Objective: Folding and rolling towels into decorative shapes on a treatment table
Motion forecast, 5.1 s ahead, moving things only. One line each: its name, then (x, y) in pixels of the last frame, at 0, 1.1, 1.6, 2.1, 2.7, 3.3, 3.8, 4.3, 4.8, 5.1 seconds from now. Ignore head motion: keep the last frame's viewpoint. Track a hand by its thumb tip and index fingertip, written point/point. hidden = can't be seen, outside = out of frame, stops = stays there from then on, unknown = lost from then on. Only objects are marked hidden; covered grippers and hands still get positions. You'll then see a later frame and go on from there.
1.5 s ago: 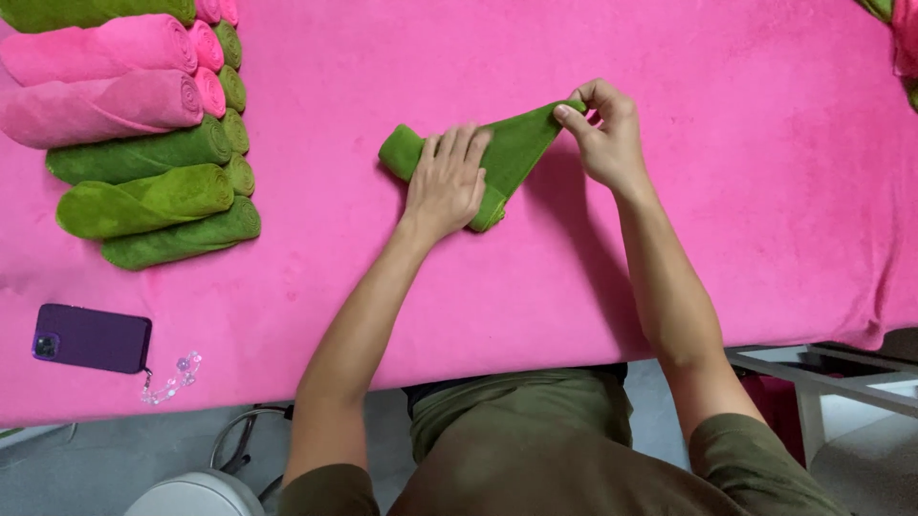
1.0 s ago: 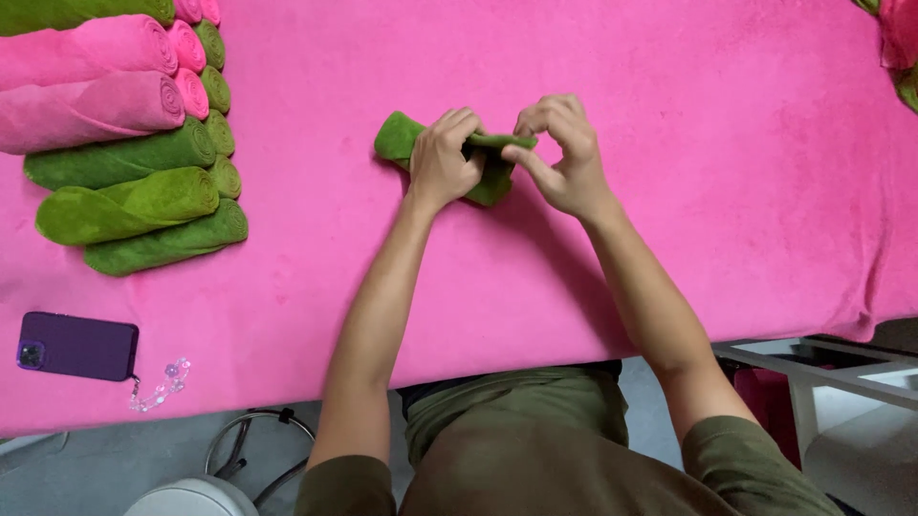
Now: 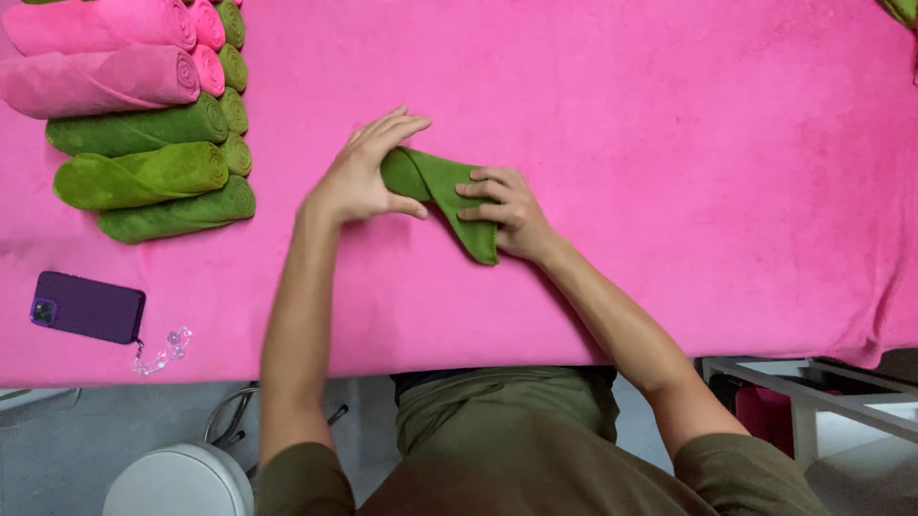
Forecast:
green rolled towel: (446, 192) (466, 179) (465, 164) (461, 138) (484, 99) (486, 95) (482, 101) (481, 99) (473, 103) (469, 101)
left hand: (427, 221)/(428, 134) (447, 191)/(462, 147) (458, 168)/(461, 142) (467, 153)/(461, 152) (529, 144)/(511, 139) (524, 148)/(516, 138) (506, 143)/(506, 144) (504, 144)/(502, 146) (498, 156)/(496, 156) (498, 153)/(496, 154)
right hand: (463, 222)/(458, 215) (474, 197)/(469, 171) (482, 186)/(473, 164) (498, 163)/(484, 148) (539, 118)/(537, 118) (529, 136)/(532, 124) (535, 140)/(522, 135) (515, 151)/(524, 100) (509, 154)/(502, 115) (505, 145)/(499, 116)

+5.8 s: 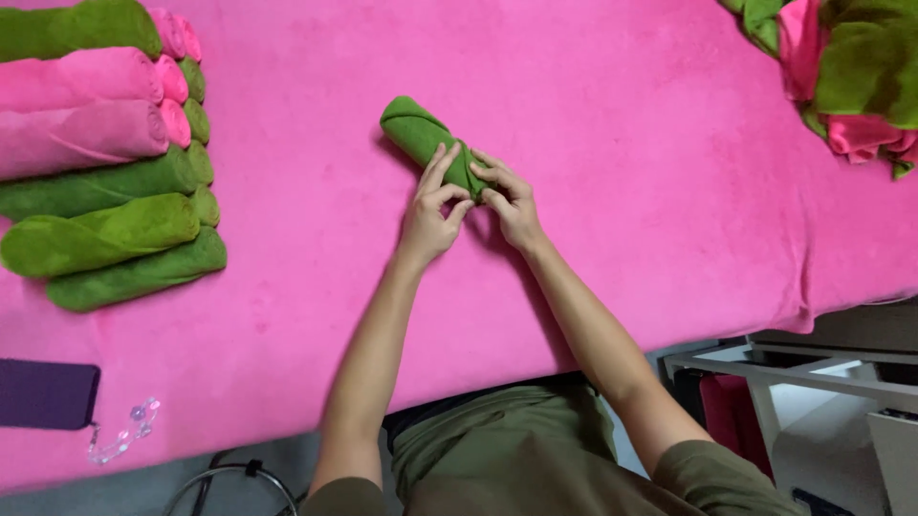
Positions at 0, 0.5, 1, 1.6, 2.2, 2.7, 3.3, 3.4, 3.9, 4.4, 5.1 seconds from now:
green rolled towel: (436, 149) (430, 193) (474, 186) (470, 198) (454, 185) (460, 184) (235, 205) (128, 200) (53, 197) (62, 190) (62, 193)
left hand: (470, 202)/(469, 199) (431, 189)/(400, 158) (488, 196)/(476, 162) (457, 228)/(464, 157) (470, 217)/(457, 153) (450, 212)/(451, 163) (255, 235)/(257, 180) (161, 239)/(158, 178) (90, 234)/(65, 171) (95, 231)/(73, 166) (98, 232)/(74, 167)
right hand: (480, 187)/(470, 168) (465, 228)/(476, 214) (470, 199)/(482, 154) (479, 173)/(472, 164) (495, 206)/(512, 172) (497, 197)/(513, 159) (528, 190)/(543, 151) (527, 190)/(542, 152) (520, 202)/(541, 157) (517, 196)/(532, 156) (515, 199)/(531, 160)

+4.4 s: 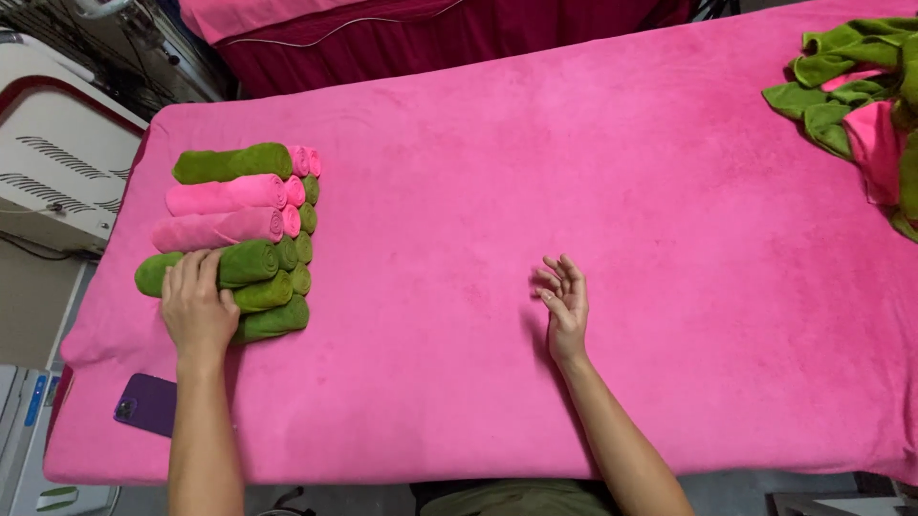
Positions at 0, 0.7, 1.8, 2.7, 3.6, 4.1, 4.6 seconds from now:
green rolled towel: (208, 268) (208, 270) (238, 263) stops
olive green towel with lime edging: (917, 172) (917, 172) (917, 172) (917, 172) outside outside (900, 144)
left hand: (220, 297)/(217, 253) (223, 297)/(218, 253) (290, 269)/(264, 226) (414, 269)/(397, 231) (458, 247)/(450, 225) stops

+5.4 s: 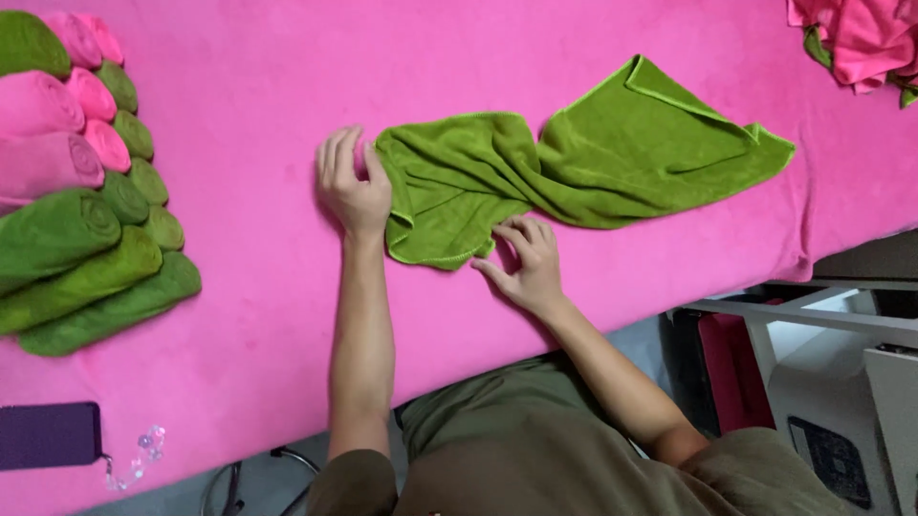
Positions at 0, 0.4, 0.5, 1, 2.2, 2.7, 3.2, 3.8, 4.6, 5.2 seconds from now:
olive green towel with lime edging: (567, 169) (562, 175) (564, 177) (566, 178) (481, 302) (464, 306) (440, 313) (473, 302) (453, 298) (442, 264)
left hand: (368, 144)/(367, 129) (468, 273)/(465, 248) (452, 267)/(454, 255) (470, 302)/(483, 269) unknown
right hand: (476, 260)/(494, 229) (497, 246)/(494, 245) (491, 263)/(492, 261) (469, 298)/(469, 294) (823, 207)/(823, 203) (590, 321)/(590, 254) (645, 324)/(624, 308) (822, 261)/(821, 234) (751, 239)/(727, 223) (787, 71)/(793, 80)

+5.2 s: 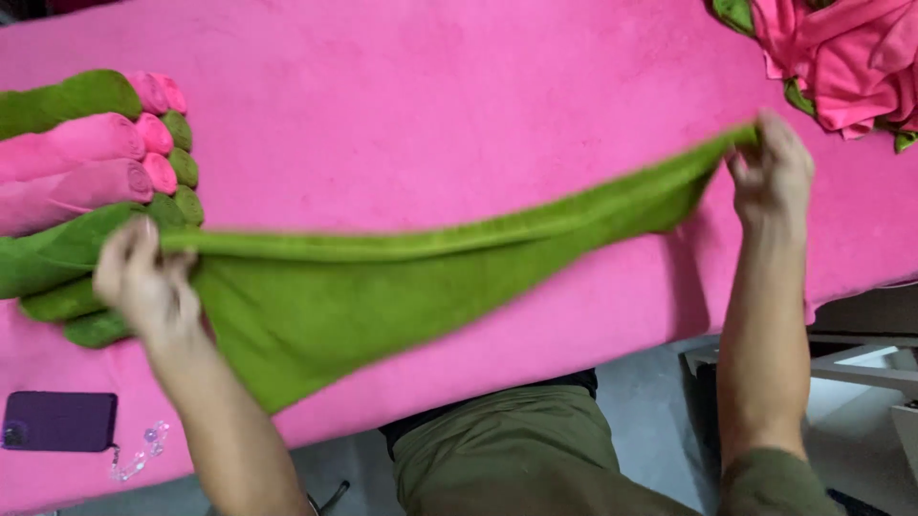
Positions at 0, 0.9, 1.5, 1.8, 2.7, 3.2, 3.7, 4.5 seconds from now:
olive green towel with lime edging: (430, 280) (439, 94) (451, 160) (459, 173) (461, 174) (461, 160) (454, 159) (454, 159)
left hand: (152, 222)/(139, 227) (221, 207)/(214, 206) (215, 279)/(206, 280) (228, 308)/(220, 312) (330, 144)/(290, 117) (298, 126)/(243, 108) stops
right hand: (759, 115)/(766, 123) (683, 90)/(705, 95) (714, 149)/(747, 147) (720, 182)/(753, 184) (578, 115)/(598, 69) (603, 54)/(646, 24) (397, 116)/(415, 69) (606, 79)/(648, 43)

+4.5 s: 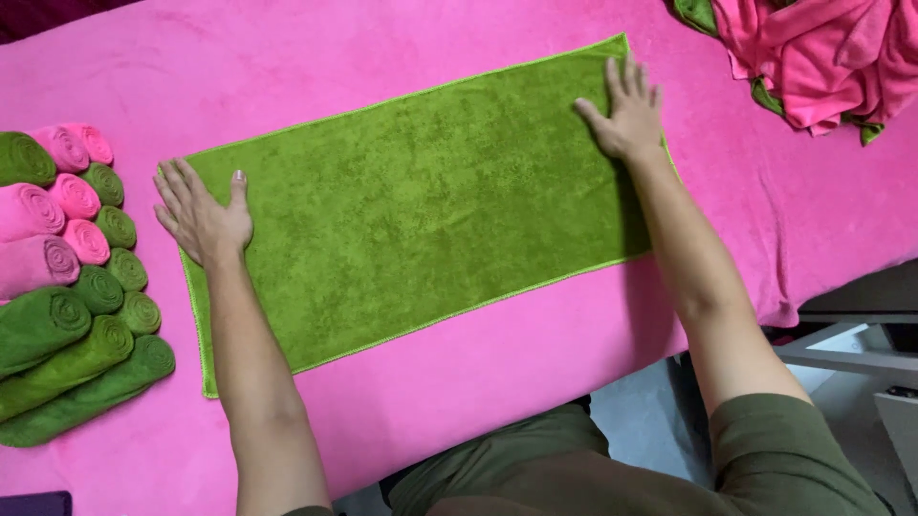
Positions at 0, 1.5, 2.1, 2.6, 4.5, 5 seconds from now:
olive green towel with lime edging: (423, 204) (423, 204) (423, 204) (423, 204) (414, 192) (401, 201)
left hand: (239, 174)/(171, 159) (226, 164)/(169, 149) (225, 161)/(165, 146) (461, 219)/(433, 174) unknown
right hand: (571, 98)/(610, 56) (385, 270)/(379, 205) (598, 150)/(629, 107) (598, 148)/(630, 107) (683, 208)/(696, 189) (641, 172)/(655, 154)

